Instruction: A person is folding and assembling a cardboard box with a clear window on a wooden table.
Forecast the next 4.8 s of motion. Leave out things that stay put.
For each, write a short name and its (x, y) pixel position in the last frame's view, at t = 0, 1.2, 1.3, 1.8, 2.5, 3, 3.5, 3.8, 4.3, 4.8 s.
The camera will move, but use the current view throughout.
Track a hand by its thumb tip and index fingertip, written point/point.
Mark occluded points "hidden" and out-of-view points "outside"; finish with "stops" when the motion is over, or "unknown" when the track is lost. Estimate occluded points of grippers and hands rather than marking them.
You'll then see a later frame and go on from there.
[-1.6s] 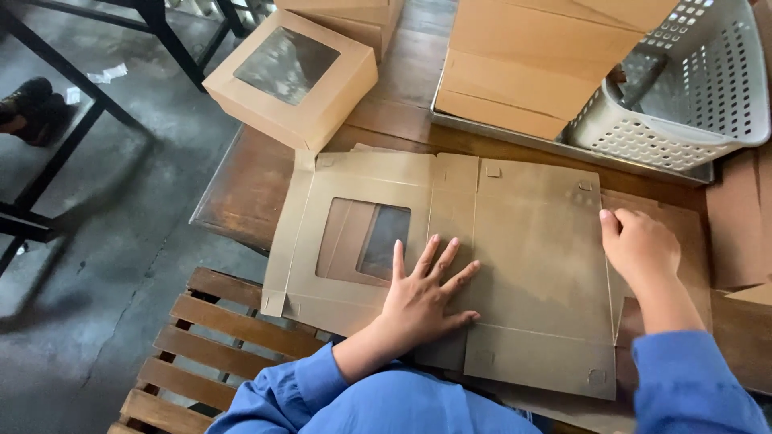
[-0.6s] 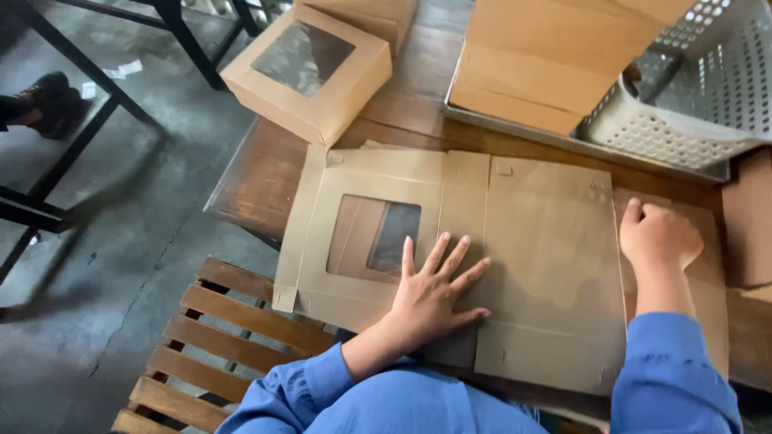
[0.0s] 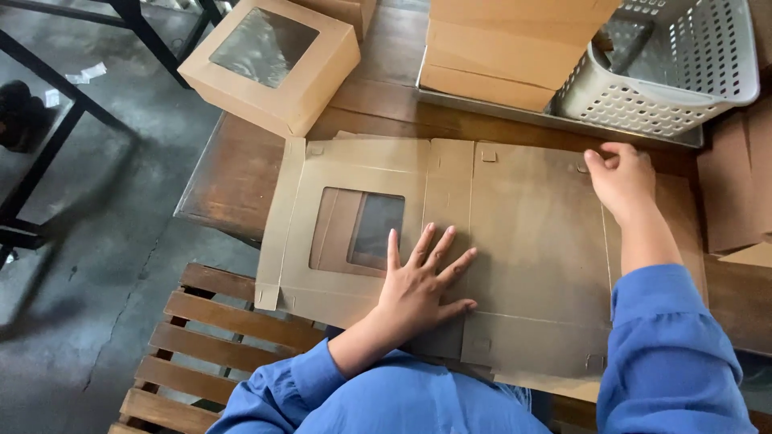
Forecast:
flat cardboard box blank with window: (466, 247) (466, 252) (466, 252) (467, 252) (466, 253) (468, 250) (470, 252) (472, 252) (480, 256) (478, 254)
right hand: (587, 151)/(590, 155) (518, 235)/(565, 185) (504, 239)/(546, 185) (445, 225)/(466, 178) (501, 220)/(537, 180) (446, 224)/(466, 182) (534, 221)/(562, 192) (483, 226)/(516, 189) (437, 171)/(469, 136) (449, 162)/(459, 136)

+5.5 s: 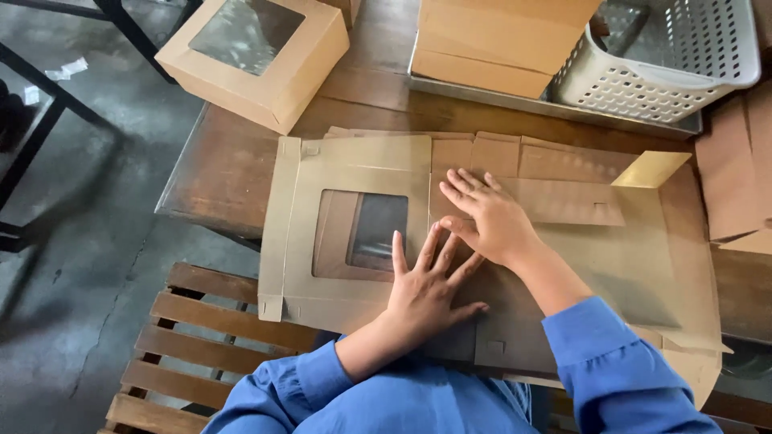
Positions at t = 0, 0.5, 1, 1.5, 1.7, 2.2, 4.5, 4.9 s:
flat cardboard box blank with window: (475, 248) (476, 247) (488, 236) stops
left hand: (485, 308)/(483, 254) (486, 306)/(479, 254) (500, 290)/(493, 236) (498, 289)/(494, 234) (502, 288)/(496, 231) (501, 291)/(496, 233) (499, 280)/(505, 238) (500, 280)/(506, 238)
right hand: (442, 219)/(440, 185) (416, 216)/(440, 169) (475, 198)/(496, 172) (478, 187)/(496, 167) (557, 182)/(575, 163) (499, 359)/(527, 284) unknown

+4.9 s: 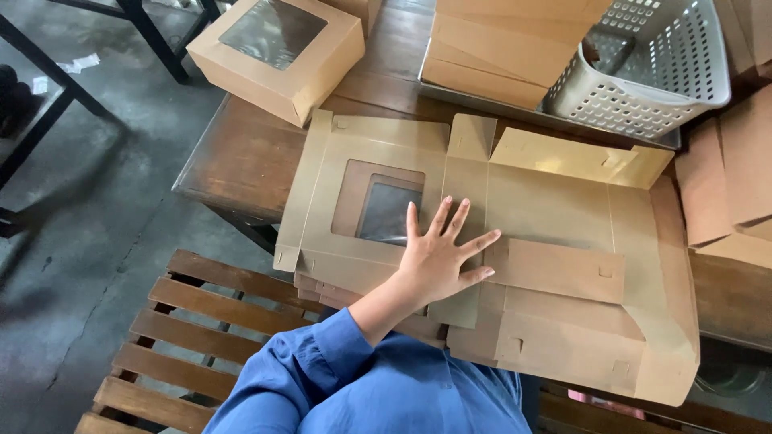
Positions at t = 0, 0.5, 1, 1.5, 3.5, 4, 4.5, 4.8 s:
left hand: (491, 270)/(498, 233) (487, 271)/(496, 231) (490, 270)/(495, 230) (490, 278)/(484, 220) stops
right hand: (692, 406)/(675, 337) (477, 308)/(496, 256) (524, 282)/(566, 245) (462, 292)/(481, 242) unknown

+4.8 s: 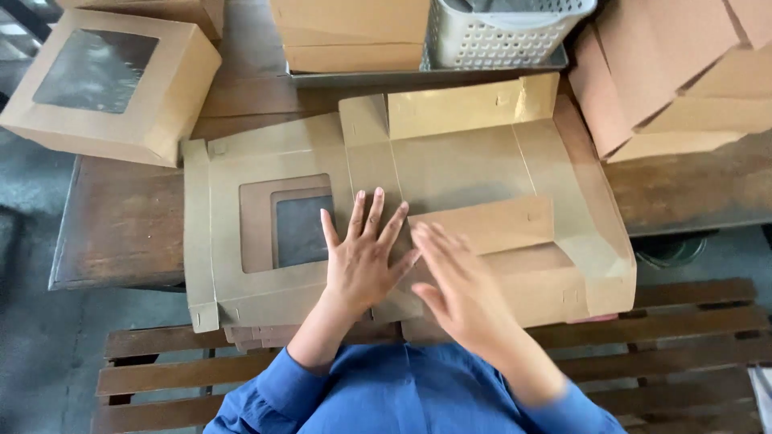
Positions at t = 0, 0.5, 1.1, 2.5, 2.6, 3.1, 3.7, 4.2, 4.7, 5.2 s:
right hand: (408, 289)/(414, 235) (475, 217)/(501, 181) (408, 276)/(399, 230) (435, 292)/(449, 240) (469, 294)/(472, 257) (526, 242)/(552, 199) (502, 222)/(512, 183) (427, 240)/(442, 194) (611, 271)/(667, 254) (522, 208)/(552, 170)

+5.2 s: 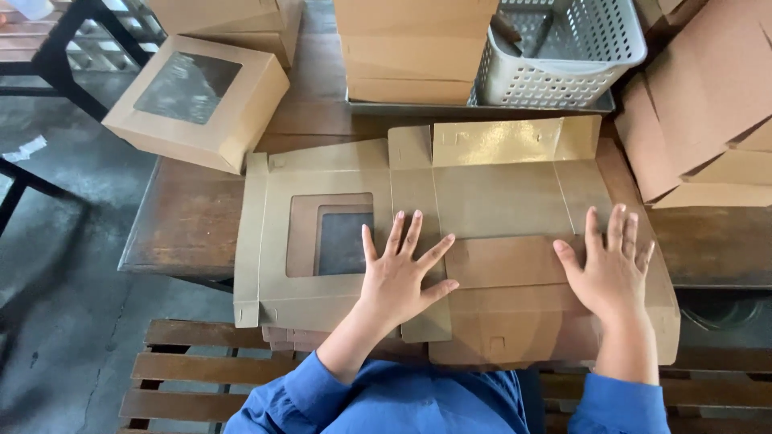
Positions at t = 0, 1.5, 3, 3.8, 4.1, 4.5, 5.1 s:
left hand: (458, 285)/(452, 235) (426, 373)/(438, 298) (412, 292)/(414, 261) (406, 277)/(415, 255) (408, 277)/(415, 255) (423, 294)/(412, 254) (426, 295)/(410, 250)
right hand: (560, 242)/(593, 208) (436, 276)/(434, 235) (410, 305)/(423, 238) (412, 338)/(415, 278) (466, 300)/(484, 248) (407, 297)/(430, 243) (416, 348)/(401, 334)

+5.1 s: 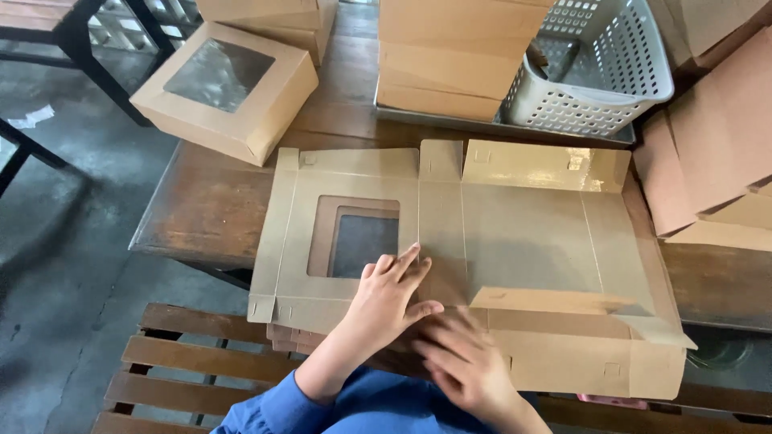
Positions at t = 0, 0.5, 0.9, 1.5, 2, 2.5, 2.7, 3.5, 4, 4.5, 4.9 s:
flat cardboard box blank with window: (463, 246) (463, 248) (463, 251) (465, 254) (466, 252) (467, 250) (467, 251) (483, 245) stops
left hand: (441, 307)/(426, 261) (445, 331)/(424, 262) (375, 348)/(392, 289) (360, 335)/(367, 292) (380, 281)/(368, 245) (418, 287)/(413, 245) (412, 298)/(407, 257) (419, 310)/(401, 252) (422, 339)/(417, 275) (388, 304)/(340, 247) (446, 328)/(431, 268)
right hand: (429, 360)/(415, 345) (418, 310)/(432, 259) (405, 341)/(422, 265) (421, 332)/(423, 273) (425, 298)/(438, 256) (411, 317)/(415, 265) (410, 310)/(413, 261) (419, 287)/(429, 246) (432, 292)/(429, 250) stops

